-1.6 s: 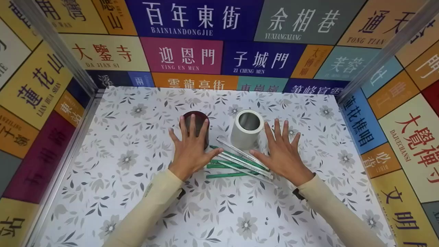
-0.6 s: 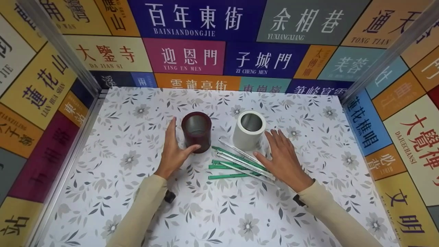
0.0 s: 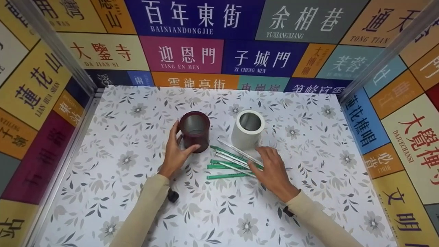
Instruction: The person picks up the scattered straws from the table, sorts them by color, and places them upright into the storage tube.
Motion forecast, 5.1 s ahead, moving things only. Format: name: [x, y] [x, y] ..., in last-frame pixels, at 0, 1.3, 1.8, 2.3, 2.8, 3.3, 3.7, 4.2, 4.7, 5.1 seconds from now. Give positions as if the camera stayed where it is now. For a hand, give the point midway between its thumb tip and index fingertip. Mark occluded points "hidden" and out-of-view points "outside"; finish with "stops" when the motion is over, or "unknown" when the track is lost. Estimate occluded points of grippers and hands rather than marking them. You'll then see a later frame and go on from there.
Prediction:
white wrapped straw: [239, 162] [237, 159] [235, 154] [232, 150] [222, 124] [209, 103] [197, 118] [200, 123] [194, 115] [194, 115]
right hand: [256, 152] [244, 166] [241, 156] [232, 141] [225, 121] [213, 102] [202, 115] [206, 124] [224, 144] [236, 153]

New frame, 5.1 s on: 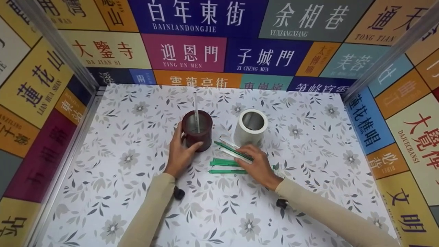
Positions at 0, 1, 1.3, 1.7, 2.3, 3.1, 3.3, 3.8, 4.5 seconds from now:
white wrapped straw: [237, 150] [237, 150] [237, 150] [240, 153] [242, 150] [231, 135] [226, 121] [217, 107] [203, 116]
right hand: [239, 152] [249, 158] [251, 159] [252, 155] [249, 150] [235, 132] [232, 123] [222, 107] [208, 113]

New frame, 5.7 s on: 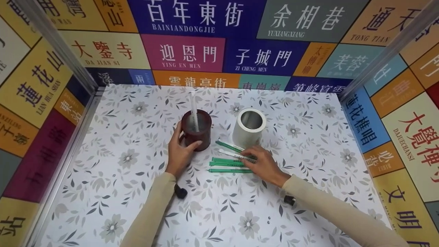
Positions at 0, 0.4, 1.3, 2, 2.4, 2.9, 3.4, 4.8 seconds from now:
white wrapped straw: [239, 156] [238, 157] [238, 157] [240, 154] [227, 139] [209, 116] [202, 112] [185, 114]
right hand: [245, 155] [247, 155] [248, 156] [242, 148] [230, 134] [214, 116] [209, 114] [253, 151]

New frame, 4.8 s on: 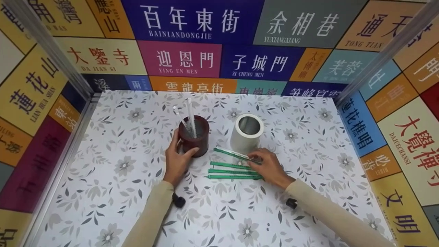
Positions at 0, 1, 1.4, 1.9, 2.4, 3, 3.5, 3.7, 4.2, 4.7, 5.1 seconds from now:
white wrapped straw: [237, 154] [237, 157] [239, 158] [240, 156] [238, 152] [228, 136] [222, 112] [218, 104] [202, 102] [185, 121] [185, 121]
right hand: [251, 157] [252, 158] [253, 159] [253, 157] [248, 154] [233, 141] [225, 122] [221, 115] [207, 112] [212, 124] [226, 132]

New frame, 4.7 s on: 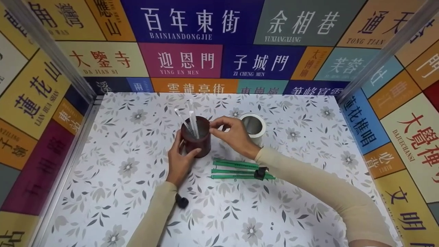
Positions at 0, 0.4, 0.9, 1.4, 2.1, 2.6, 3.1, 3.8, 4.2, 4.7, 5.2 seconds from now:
left hand: [196, 134] [195, 135] [195, 135] [195, 135] [194, 135] [193, 138] [207, 152] [235, 147] [241, 137] [246, 129] [248, 127]
right hand: [214, 125] [228, 133] [238, 143] [247, 152] [257, 155] [260, 155] [263, 159] [260, 163] [256, 165] stops

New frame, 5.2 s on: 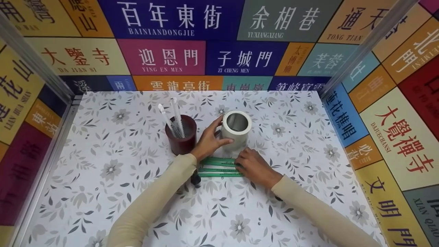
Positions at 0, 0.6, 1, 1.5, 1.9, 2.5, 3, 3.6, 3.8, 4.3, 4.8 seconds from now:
green wrapped straw: [228, 165] [237, 164] [248, 150] [251, 129] [243, 117] [234, 106] [237, 109] [226, 119] stops
right hand: [240, 162] [252, 159] [263, 149] [263, 132] [255, 121] [242, 110] [243, 117] [253, 122] [256, 128] [251, 144] [242, 154]

